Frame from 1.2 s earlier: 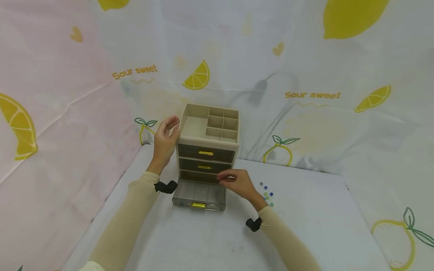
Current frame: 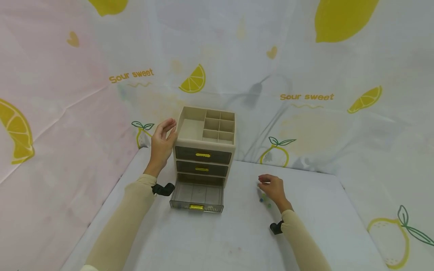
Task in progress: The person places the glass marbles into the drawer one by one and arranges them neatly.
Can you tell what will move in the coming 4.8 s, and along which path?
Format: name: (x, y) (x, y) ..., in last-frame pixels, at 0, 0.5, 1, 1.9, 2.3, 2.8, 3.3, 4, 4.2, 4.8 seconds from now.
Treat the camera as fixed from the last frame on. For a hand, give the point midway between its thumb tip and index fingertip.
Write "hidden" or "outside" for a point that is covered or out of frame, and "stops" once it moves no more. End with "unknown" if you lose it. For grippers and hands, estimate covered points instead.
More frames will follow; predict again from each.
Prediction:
blue glass marble: (258, 184) (258, 184) (258, 184) (258, 184) (257, 183) (255, 182) (245, 180) (225, 182) (218, 184) (203, 191)
right hand: (256, 181) (256, 183) (254, 184) (254, 183) (255, 183) (251, 182) (241, 180) (221, 183) (215, 184) (200, 192)

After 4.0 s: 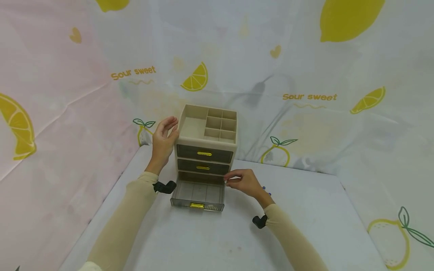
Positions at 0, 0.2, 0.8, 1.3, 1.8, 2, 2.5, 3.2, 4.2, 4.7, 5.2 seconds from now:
blue glass marble: (226, 181) (219, 183) (204, 190) (195, 196) (187, 197) (184, 197) (177, 198) stops
right hand: (222, 182) (216, 183) (201, 191) (193, 199) (188, 202) (187, 202) (185, 202) (190, 196) (235, 182) (253, 180) (259, 182)

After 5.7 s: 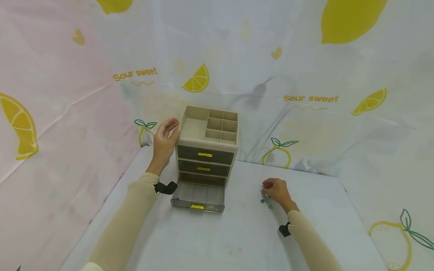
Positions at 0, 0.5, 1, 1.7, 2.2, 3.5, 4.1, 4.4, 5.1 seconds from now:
blue glass marble: (263, 187) (263, 186) (261, 185) (251, 180) (244, 178) (222, 183) (212, 184) (209, 184) (202, 191)
right hand: (260, 188) (260, 188) (258, 185) (247, 180) (240, 178) (218, 183) (208, 185) (206, 185) (199, 192)

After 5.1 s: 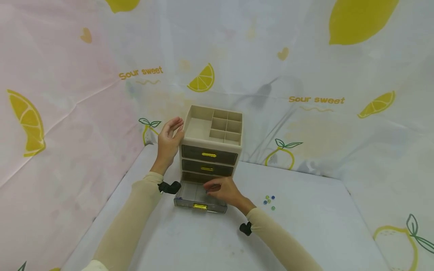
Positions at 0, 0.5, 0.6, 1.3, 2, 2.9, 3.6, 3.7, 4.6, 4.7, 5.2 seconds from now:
blue glass marble: (205, 190) (200, 197) (200, 198) hidden hidden hidden hidden hidden hidden hidden hidden
right hand: (202, 191) (198, 200) (197, 200) (194, 202) (189, 203) (196, 197) (215, 189) (218, 188) (243, 187) (247, 187) (266, 188)

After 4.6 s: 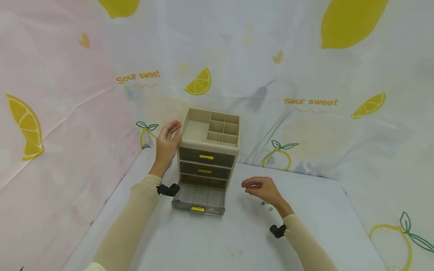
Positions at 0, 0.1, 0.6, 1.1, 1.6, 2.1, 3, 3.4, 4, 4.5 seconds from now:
blue glass marble: (270, 198) (270, 198) (270, 198) (270, 198) (270, 198) (270, 197) (266, 192) (259, 189) (247, 187) (240, 186)
right hand: (241, 188) (245, 188) (264, 189) (268, 195) (266, 197) (266, 197) (262, 192) (256, 190) (244, 188) (236, 186)

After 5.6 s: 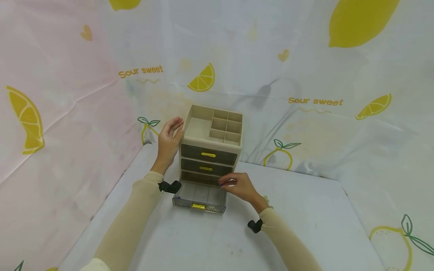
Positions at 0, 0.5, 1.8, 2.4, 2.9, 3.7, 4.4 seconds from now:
blue glass marble: (220, 185) (210, 188) (196, 199) hidden hidden hidden hidden
right hand: (217, 186) (207, 189) (194, 201) (192, 202) stops

